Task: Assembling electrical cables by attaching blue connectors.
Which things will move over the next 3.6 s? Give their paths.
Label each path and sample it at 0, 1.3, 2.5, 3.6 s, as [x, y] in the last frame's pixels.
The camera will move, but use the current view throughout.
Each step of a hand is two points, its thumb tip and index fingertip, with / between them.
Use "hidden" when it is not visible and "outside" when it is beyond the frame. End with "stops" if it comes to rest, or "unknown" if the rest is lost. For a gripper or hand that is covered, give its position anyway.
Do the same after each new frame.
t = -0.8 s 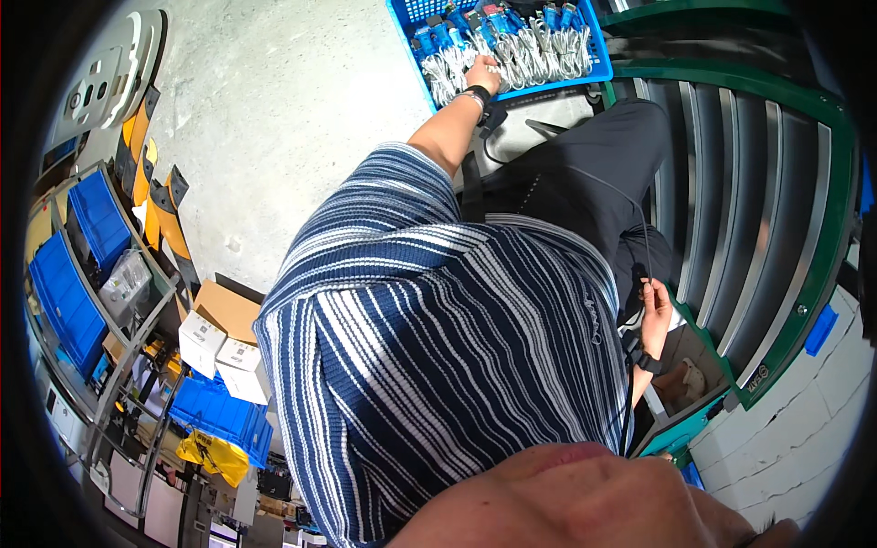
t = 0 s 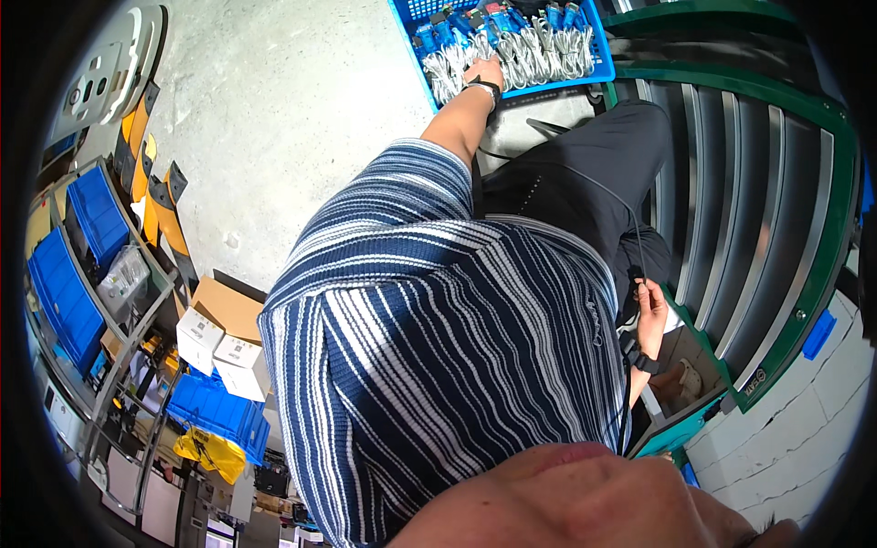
coiled white cable with blue connector: [478, 52] [477, 52] [458, 56] [467, 57]
left hand: [494, 69]/[492, 63] [493, 54]/[491, 47] [461, 76]/[459, 66] [484, 68]/[489, 60]
right hand: [642, 286]/[638, 281] [639, 282]/[633, 278] [636, 279]/[630, 275] [611, 373]/[611, 372]

